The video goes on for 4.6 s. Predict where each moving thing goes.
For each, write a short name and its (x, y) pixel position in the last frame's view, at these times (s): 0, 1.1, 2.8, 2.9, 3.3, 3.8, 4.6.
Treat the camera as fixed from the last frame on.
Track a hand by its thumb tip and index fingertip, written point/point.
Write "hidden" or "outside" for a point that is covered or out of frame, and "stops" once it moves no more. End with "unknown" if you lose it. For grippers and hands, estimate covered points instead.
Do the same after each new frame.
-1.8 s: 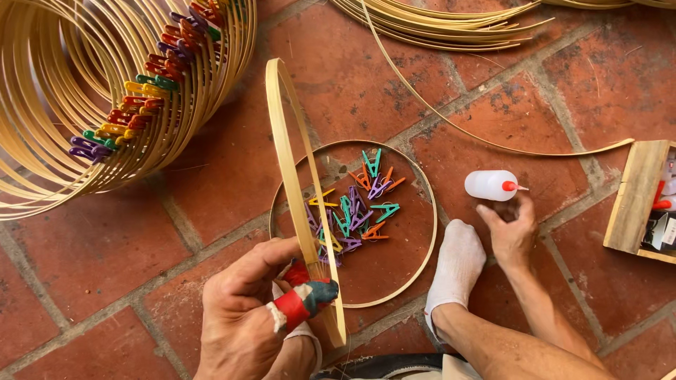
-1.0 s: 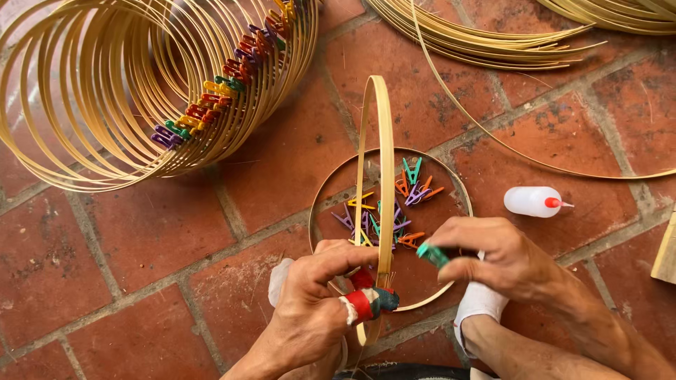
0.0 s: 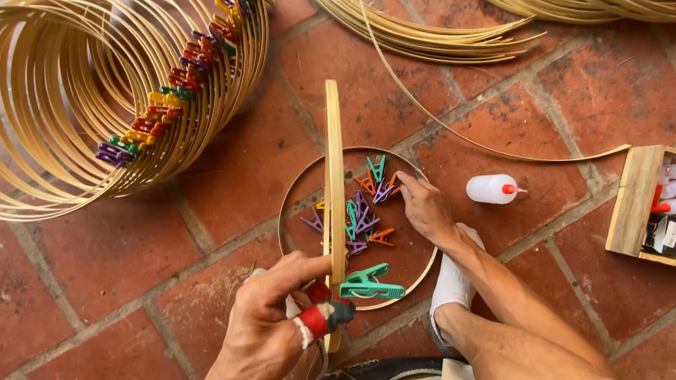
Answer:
bamboo hoop with glued joint: (336, 201) (364, 181) (6, 208) (9, 210) hidden hidden hidden
thin bamboo strip: (438, 121) (438, 121) (438, 121) (438, 121) (412, 59) (380, 110) (320, 316)
orange clothespin: (393, 184) (319, 248) (116, 162) hidden hidden hidden hidden
left hand: (349, 314)/(348, 266) (342, 281)/(334, 230) (110, 172)/(120, 164) (104, 183)/(115, 162) (145, 207)/(133, 194) (267, 167)/(278, 157) (227, 181)/(216, 164)
right hand: (406, 187)/(406, 180) (414, 244)/(413, 172) unknown

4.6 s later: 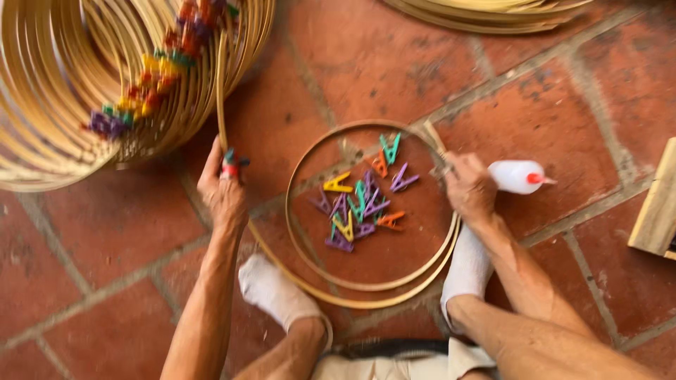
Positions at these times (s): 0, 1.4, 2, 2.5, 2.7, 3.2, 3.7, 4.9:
thin bamboo strip: (322, 297) (355, 316) (351, 315) (358, 321) (367, 309) (399, 294) (340, 235) (333, 84)
thin closed bamboo ring: (372, 206) (366, 234) (368, 233) (373, 230) stops
left hand: (231, 154)/(220, 135) (329, 168)/(340, 154) (350, 183)/(377, 172) (330, 127)/(338, 109) (304, 144)/(316, 130) (349, 324)/(394, 282) (363, 335)/(400, 297) (381, 230)/(379, 209)
right hand: (445, 171)/(446, 154) (406, 182)/(395, 170) (400, 182)/(397, 180) (419, 150)/(417, 147) (440, 185)/(436, 187) (436, 308)/(435, 310) (436, 322)/(443, 322) (382, 237)/(414, 245)

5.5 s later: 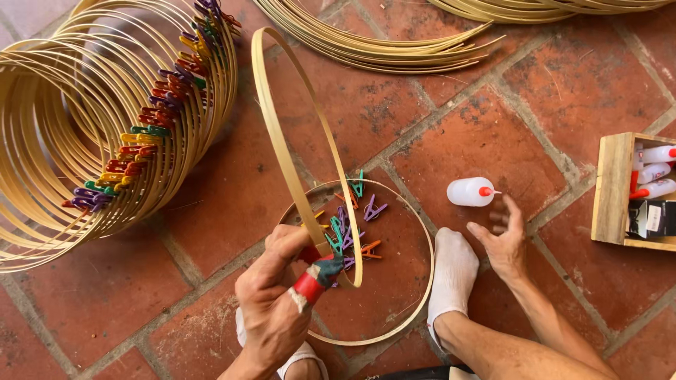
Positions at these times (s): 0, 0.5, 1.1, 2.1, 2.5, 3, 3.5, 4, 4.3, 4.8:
thin bamboo strip: (283, 156) (287, 182) (297, 197) (269, 204) (285, 194) (303, 190) (323, 197) (308, 202) (321, 199) (391, 176)
purple clothespin: (373, 209) (373, 209) (373, 209) (373, 209) (373, 209) (370, 225) (370, 302) (365, 296) (373, 302) (418, 339)
orange clothespin: (370, 250) (370, 250) (370, 250) (370, 250) (370, 250) (370, 250) (370, 250) (370, 250) (366, 264) (345, 330)
white glue bottle with red cap: (470, 192) (461, 206) (468, 244) (473, 173) (469, 179) stops
left hand: (332, 273)/(323, 237) (349, 307)/(338, 272) (362, 303)/(353, 261) (338, 300)/(332, 264) (336, 311)/(327, 268) (348, 315)/(342, 284) (356, 325)/(351, 287) (341, 320)/(339, 283) (351, 322)/(345, 285) (377, 336)/(370, 319)
right hand: (471, 225)/(499, 204) (448, 230)/(471, 182) (469, 270)/(443, 232) (463, 191)/(483, 155) (461, 209)/(472, 200) (384, 235)/(376, 222) (398, 313)/(378, 290) (379, 245)/(378, 231) (379, 235)/(381, 220) (380, 342)/(346, 294)

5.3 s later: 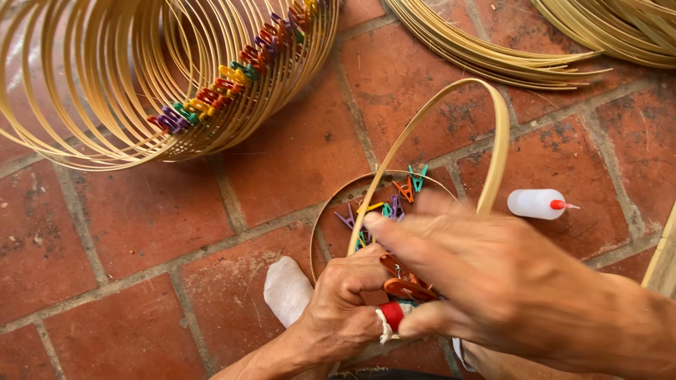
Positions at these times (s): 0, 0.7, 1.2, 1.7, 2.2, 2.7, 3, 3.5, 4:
thin bamboo strip: (499, 158) outside (38, 153) (53, 161) hidden hidden hidden hidden hidden
purple clothespin: (255, 207) (99, 119) (168, 133) hidden hidden hidden hidden hidden hidden
orange clothespin: (407, 283) (205, 162) (161, 136) (151, 125) stops
left hand: (420, 318)/(418, 295) (110, 114)/(104, 137) (151, 143)/(154, 142) (297, 206)/(304, 200) (385, 227)/(384, 200) (384, 224)/(370, 226) (362, 200)/(394, 192) (342, 193)/(385, 158) (371, 241)/(370, 169)
right hand: (413, 318)/(395, 217) (480, 245)/(475, 230) (544, 173)/(533, 167) (411, 217)/(400, 197) (393, 230)/(397, 207) (389, 268)/(403, 264) (382, 237)/(393, 223) (375, 251)/(389, 255) (395, 224)/(409, 223)

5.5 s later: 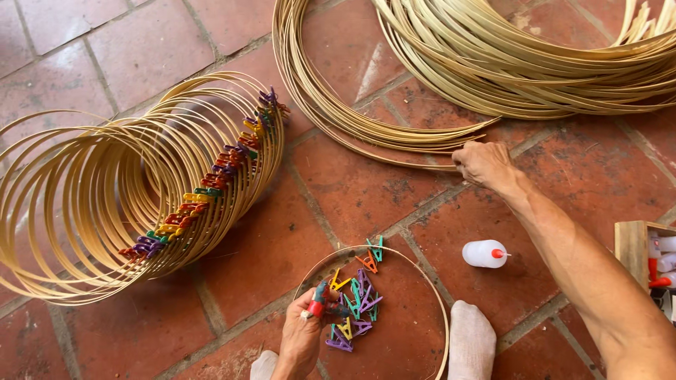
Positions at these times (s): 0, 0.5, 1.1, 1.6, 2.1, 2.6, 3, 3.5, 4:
thin bamboo strip: (343, 142) (336, 137) (390, 273) (353, 362) outside outside outside outside outside
left hand: (322, 292)/(336, 297) (319, 292)/(333, 297) (297, 201)/(279, 190) (204, 255)/(206, 241) (237, 292)/(233, 279) (247, 282)/(240, 268) (251, 280)/(244, 267) (299, 290)/(301, 276) (337, 296)/(346, 282)
right hand: (461, 169)/(462, 168) (436, 155)/(446, 166) (589, 262)/(655, 239) (577, 255)/(586, 237) (424, 278)/(426, 261) (441, 272)/(438, 258) (437, 269)/(434, 257) (416, 281)/(409, 266) (418, 298)/(411, 290)

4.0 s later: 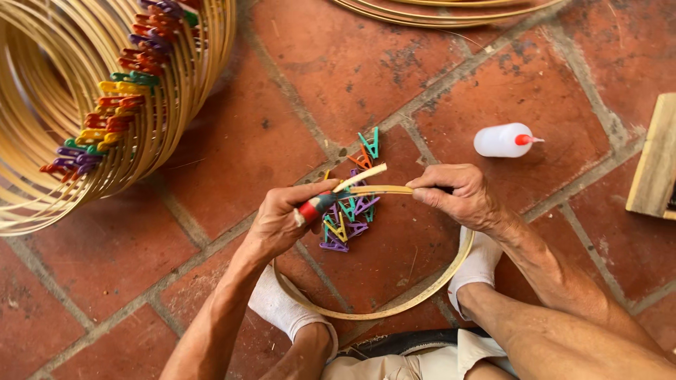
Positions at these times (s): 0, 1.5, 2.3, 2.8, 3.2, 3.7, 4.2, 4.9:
thin bamboo strip: (364, 316) (362, 336) (423, 304) (410, 184) outside outside (262, 73) (289, 91)
white glue bottle with red cap: (503, 140) (503, 140) (503, 140) (503, 140) (503, 140) (503, 140) (503, 140) (475, 127)
left hand: (328, 201)/(338, 185) (285, 198)/(289, 170) (368, 329)/(402, 298) (364, 291)/(387, 275) (352, 181)/(354, 176) (356, 177)/(350, 174) (313, 181)/(313, 161) (337, 205)/(330, 155)
right hand: (420, 196)/(412, 189) (435, 201)/(427, 197) (446, 315)/(448, 305) (429, 301)/(439, 286) (406, 225)/(428, 214) (377, 190)/(396, 180) (589, 124)/(623, 94) (461, 161)/(490, 91)

